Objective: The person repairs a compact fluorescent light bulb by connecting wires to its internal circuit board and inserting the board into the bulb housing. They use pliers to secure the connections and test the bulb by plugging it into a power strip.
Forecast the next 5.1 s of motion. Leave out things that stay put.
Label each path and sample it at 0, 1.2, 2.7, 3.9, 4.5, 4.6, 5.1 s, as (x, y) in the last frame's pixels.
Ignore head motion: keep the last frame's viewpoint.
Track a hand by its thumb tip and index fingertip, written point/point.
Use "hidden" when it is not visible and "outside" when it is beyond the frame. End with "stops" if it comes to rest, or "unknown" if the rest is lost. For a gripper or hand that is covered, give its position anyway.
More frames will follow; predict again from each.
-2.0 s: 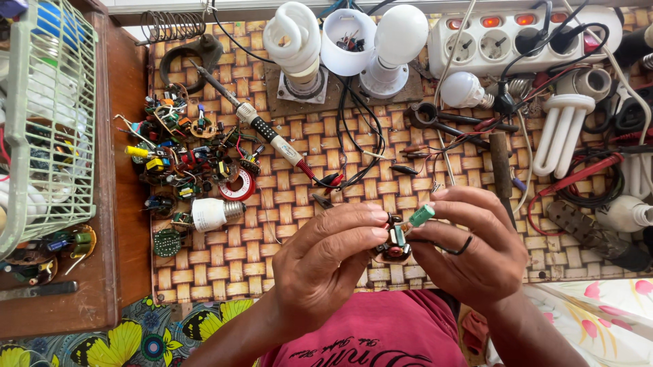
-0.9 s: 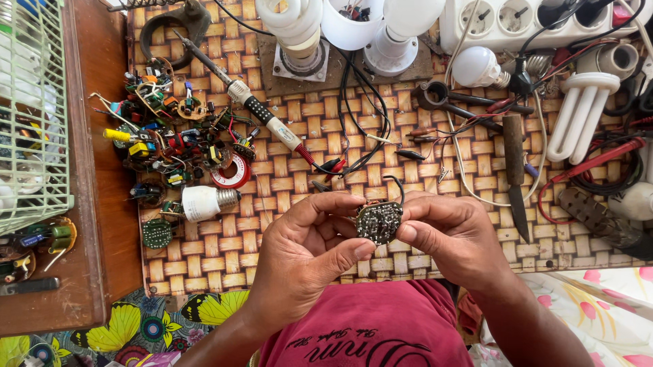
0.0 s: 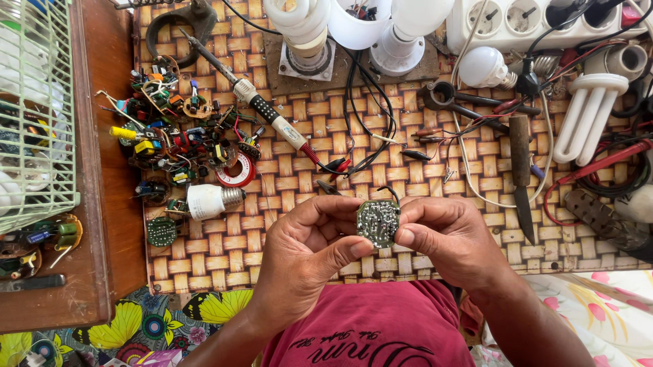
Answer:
round circuit board with green capacitor and wires: (377, 222) (351, 219) (413, 192) (363, 141) (405, 185) (401, 188) (403, 191)
white U-tube fluorescent bulb with round housing: (589, 115) (589, 115) (589, 115) (467, 172) (462, 201) (481, 197) (350, 192)
left hand: (369, 248)/(360, 207) (330, 236)/(329, 206) (404, 198)/(403, 171) (359, 161)/(344, 130) (414, 202)/(403, 174) (413, 204)/(407, 163) (390, 218)/(354, 167)
right hand: (398, 235)/(397, 234) (374, 224)/(371, 228) (420, 215)/(435, 202) (462, 199)/(510, 147) (457, 218)/(480, 185) (469, 214)/(502, 182) (361, 230)/(391, 183)

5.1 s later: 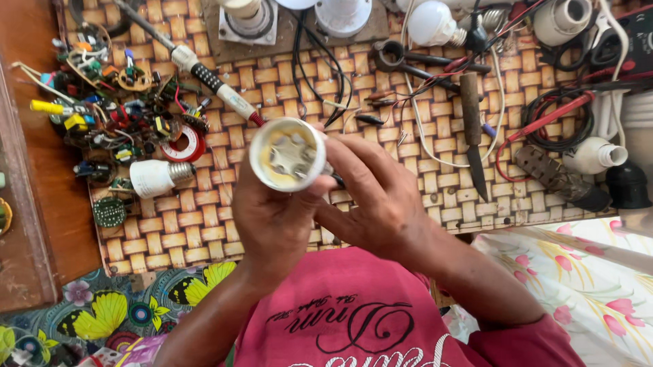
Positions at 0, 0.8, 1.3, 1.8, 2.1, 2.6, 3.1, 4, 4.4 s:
round circuit board with green capacitor and wires: (352, 156) (352, 159) (322, 206) (318, 217) (319, 215) (321, 213) (323, 214) (324, 233) (327, 247)
white U-tube fluorescent bulb with round housing: (288, 156) (258, 182) (290, 214) (290, 223) (292, 222) (294, 219) (296, 220) (302, 228) (306, 238)
left hand: (327, 179)/(292, 131) (284, 210)/(256, 152) (320, 257)/(297, 184) (326, 256)/(317, 186) (329, 252)/(317, 184) (333, 244)/(321, 184) (334, 249)/(324, 186) (338, 269)/(327, 199) (339, 269)/(332, 214)
right hand: (304, 195)/(326, 144) (368, 153)/(359, 139) (347, 202)/(338, 181) (336, 219)/(328, 198) (337, 215)/(332, 195) (359, 191)/(344, 166) (343, 238)/(336, 188) (352, 249)/(349, 221) (363, 260)/(352, 241)

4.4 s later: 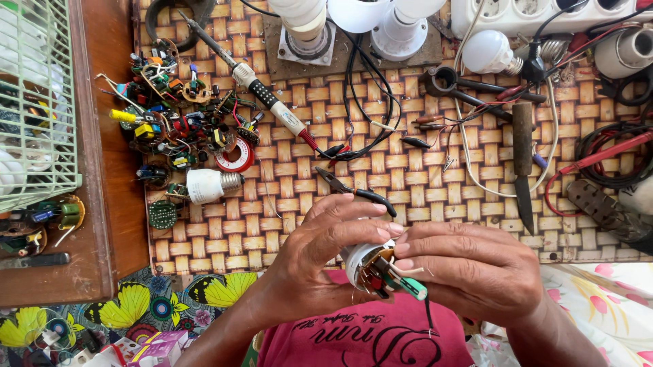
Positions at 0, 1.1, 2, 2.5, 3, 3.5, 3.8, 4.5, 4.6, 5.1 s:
round circuit board with green capacitor and wires: (379, 271) (381, 260) (376, 233) (347, 205) (344, 204) (346, 205) (352, 203) stops
white U-tube fluorescent bulb with round housing: (356, 259) (359, 254) (354, 232) (320, 219) (321, 217) (325, 217) (333, 216) stops
black-handled needle-nose pliers: (353, 193) (353, 193) (353, 193) (389, 201) (419, 208) (405, 229) (398, 233) (402, 231) (403, 233) (407, 229)
left hand: (390, 294)/(387, 239) (400, 298)/(388, 232) (395, 271)/(372, 206) (371, 252)/(331, 182) (371, 226)/(327, 183) (373, 230)/(329, 184) (375, 230)/(335, 184) (377, 230)/(338, 186) (377, 228)/(339, 187) (375, 223)/(338, 185)
right hand: (414, 287)/(404, 267) (428, 256)/(403, 251) (395, 250)/(398, 213) (345, 239)/(369, 191) (412, 211)/(432, 210) (402, 245)/(419, 229) (394, 249)/(414, 232) (397, 246)/(414, 229) (400, 247)/(416, 234) (407, 233)/(423, 238)

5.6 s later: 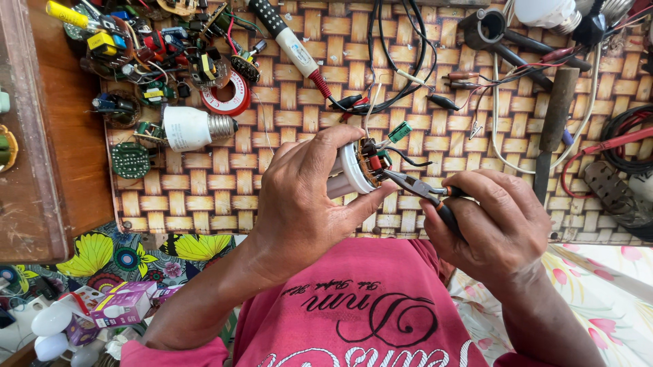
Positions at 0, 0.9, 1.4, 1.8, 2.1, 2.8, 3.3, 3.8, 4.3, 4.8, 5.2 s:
round circuit board with green capacitor and wires: (372, 162) (362, 150) (368, 157) (363, 150) (362, 147) (368, 151) (369, 147) (358, 140) (379, 165) stops
white U-tube fluorescent bulb with round housing: (346, 173) (342, 162) (345, 170) (341, 163) (342, 160) (344, 163) (351, 162) (334, 155) (352, 177) (361, 177) (357, 175)
black-handled needle-nose pliers: (433, 196) (416, 205) (424, 192) (416, 199) (415, 199) (424, 193) (419, 195) (444, 215) (461, 204) (442, 200) (438, 199)
left hand: (393, 185)/(359, 134) (380, 166)/(347, 126) (384, 179)/(353, 133) (375, 172)/(345, 128) (370, 177)/(345, 125) (382, 174)/(351, 126) (375, 162)/(356, 122) (386, 162)/(340, 118) (402, 189)/(364, 138) (400, 192)/(370, 145) (393, 189)/(367, 144)
right hand: (426, 199)/(448, 207) (404, 217)/(439, 225) (412, 197)/(445, 202) (405, 207)/(442, 227) (405, 208)/(438, 217) (412, 194)/(442, 211) (423, 197)/(441, 238) (455, 214)/(455, 256) (448, 216)/(460, 205) (431, 209)/(445, 207) (429, 211)/(440, 205)

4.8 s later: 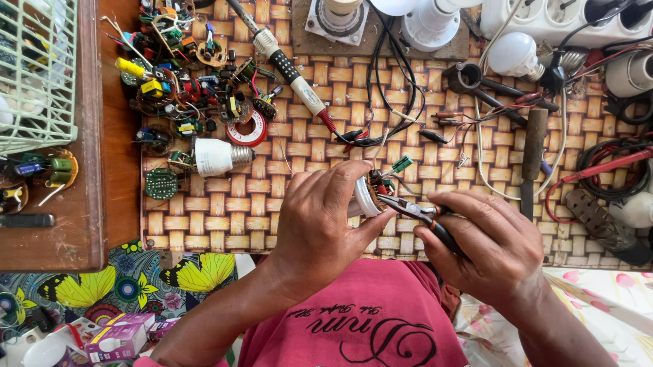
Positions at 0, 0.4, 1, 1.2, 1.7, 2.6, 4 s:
black-handled needle-nose pliers: (428, 216) (426, 215) (427, 219) (428, 216) (425, 216) (423, 203) (422, 216)
left hand: (395, 212)/(368, 171) (389, 210)/(365, 170) (389, 213)/(364, 171) (392, 208)/(367, 169) (387, 204)/(363, 166) (389, 195)/(364, 161) (378, 198)/(361, 158)
right hand: (421, 226)/(434, 225) (420, 228)/(430, 224) (421, 229)/(446, 238) (424, 224)/(443, 232) (420, 223)/(447, 233) (417, 212)/(442, 219) (415, 225)/(443, 235)

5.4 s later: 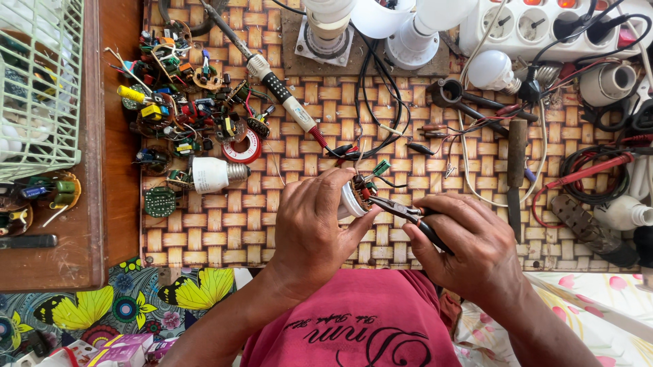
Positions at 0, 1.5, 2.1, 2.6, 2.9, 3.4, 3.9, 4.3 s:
black-handled needle-nose pliers: (417, 216) (417, 220) (418, 224) (416, 226) (416, 223) (416, 226) (417, 232) (411, 230)
left hand: (380, 206)/(351, 175) (381, 208)/(355, 177) (379, 209)/(359, 176) (378, 205)/(354, 175) (379, 207)/(354, 176) (381, 209)/(353, 177) (376, 212)/(354, 176) (377, 223)/(356, 182)
right hand: (407, 225)/(422, 225) (408, 227)/(429, 235) (409, 229)/(428, 237) (407, 233)/(427, 241) (408, 232)/(424, 237) (406, 232)/(428, 239) (406, 235)/(433, 249) (404, 237)/(429, 245)

